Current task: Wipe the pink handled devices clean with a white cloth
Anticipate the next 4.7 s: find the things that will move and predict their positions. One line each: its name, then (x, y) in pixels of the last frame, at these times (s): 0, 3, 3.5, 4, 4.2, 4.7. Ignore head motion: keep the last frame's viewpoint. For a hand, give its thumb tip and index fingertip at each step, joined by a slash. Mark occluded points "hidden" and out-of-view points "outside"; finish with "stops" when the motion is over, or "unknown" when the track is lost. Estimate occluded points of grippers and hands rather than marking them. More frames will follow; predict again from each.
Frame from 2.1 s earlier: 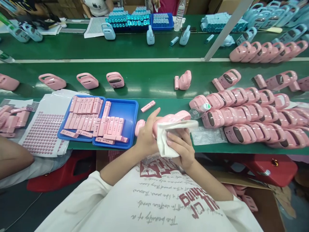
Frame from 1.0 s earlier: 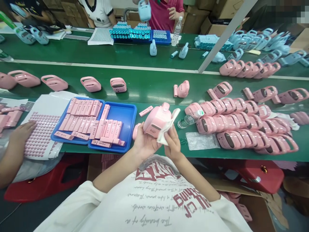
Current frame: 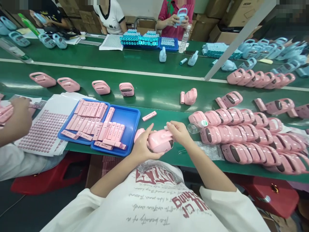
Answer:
white cloth: (168, 126) (144, 136) (138, 122) (156, 95) (155, 90) (134, 89)
pink handled speaker: (160, 140) (167, 95) stops
small pink microphone: hidden (131, 133) (147, 129) (158, 102) (156, 97) (159, 98)
left hand: (163, 155)/(154, 124) (127, 126)/(142, 128) (148, 131)/(146, 122) (140, 140)/(141, 130) (137, 141)/(140, 133) (135, 145)/(137, 140)
right hand: (166, 123)/(171, 133) (150, 143)/(143, 136) (144, 122)/(142, 121) (152, 97)/(155, 95) (152, 93)/(155, 91) (133, 89)/(136, 93)

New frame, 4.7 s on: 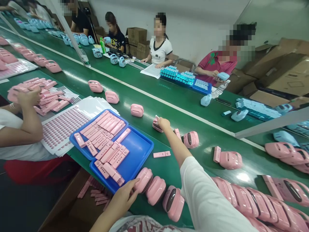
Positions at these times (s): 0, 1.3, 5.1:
white cloth: (158, 118) (162, 228) hidden
right hand: (157, 118)/(159, 121) outside unknown

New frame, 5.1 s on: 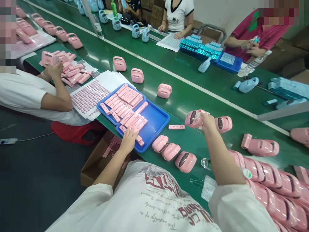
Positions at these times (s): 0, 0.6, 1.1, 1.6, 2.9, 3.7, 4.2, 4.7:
white cloth: hidden (198, 101) (166, 112) (196, 151) (205, 156) (199, 157) (201, 160) (172, 158)
pink handled speaker: hidden (189, 106) (200, 111) stops
small pink microphone: hidden (133, 129) (148, 142) (144, 161) hidden (166, 157) (174, 176) hidden
left hand: (133, 139)/(139, 133) (133, 127)/(138, 127) (146, 135)/(157, 137) (141, 165)/(147, 160) (155, 156)/(153, 158) (158, 167)/(158, 152) (163, 166)/(170, 171) (161, 147)/(173, 158)

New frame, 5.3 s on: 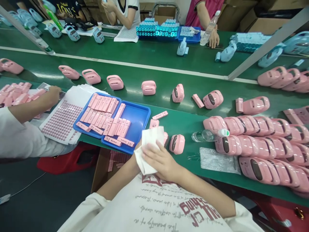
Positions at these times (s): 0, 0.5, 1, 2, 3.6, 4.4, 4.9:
white cloth: (150, 147) (157, 117) (167, 89) (156, 123) (190, 145) (178, 137) (183, 130)
pink handled speaker: (148, 88) (148, 88) (148, 88) (155, 148) (159, 143) (158, 138) (154, 133)
small pink microphone: hidden (161, 127) (168, 96) (179, 99) stops
left hand: (152, 137)/(160, 142) (163, 132)/(161, 120) (138, 131)/(139, 128) (143, 139)/(162, 138) (153, 168)/(142, 134) (164, 155)/(152, 126) (148, 135)/(143, 120)
right hand: (152, 166)/(141, 156) (162, 113)/(157, 117) (164, 88)/(166, 88) (154, 121)/(159, 127) (179, 151)/(170, 128) (171, 148)/(166, 132) (183, 138)/(173, 125)

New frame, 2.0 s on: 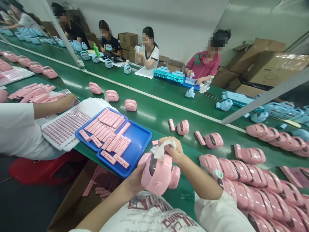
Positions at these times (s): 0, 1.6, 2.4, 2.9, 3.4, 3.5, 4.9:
white cloth: (163, 148) (189, 176) (178, 166) (183, 161) (162, 157) (149, 169) (162, 142)
pink handled speaker: (157, 172) (162, 169) (160, 164) (156, 158) (158, 151) (159, 150) (149, 147)
left hand: (147, 160)/(163, 164) (153, 193)/(147, 156) (163, 182)/(157, 151) (152, 158)/(149, 142) unknown
right hand: (163, 146)/(164, 153) (179, 181)/(172, 156) (170, 176)/(167, 159) (182, 168)/(175, 154) (150, 179)/(145, 164) (150, 180)/(141, 170) (161, 150)/(155, 139)

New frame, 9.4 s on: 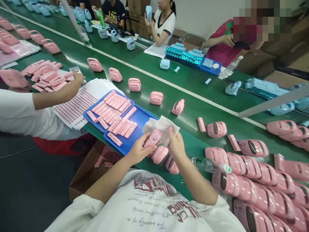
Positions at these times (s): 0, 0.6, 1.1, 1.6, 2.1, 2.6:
white cloth: hidden (194, 149) (166, 165) (186, 156) (206, 163) (184, 162)
small pink microphone: (152, 140) (160, 150) (159, 147) (168, 154) (181, 158) (176, 150)
left hand: (156, 146)/(155, 135) (162, 148)/(165, 144) (156, 135)/(164, 144) (171, 150)/(173, 155) (187, 149)/(187, 155) (179, 147)/(173, 143)

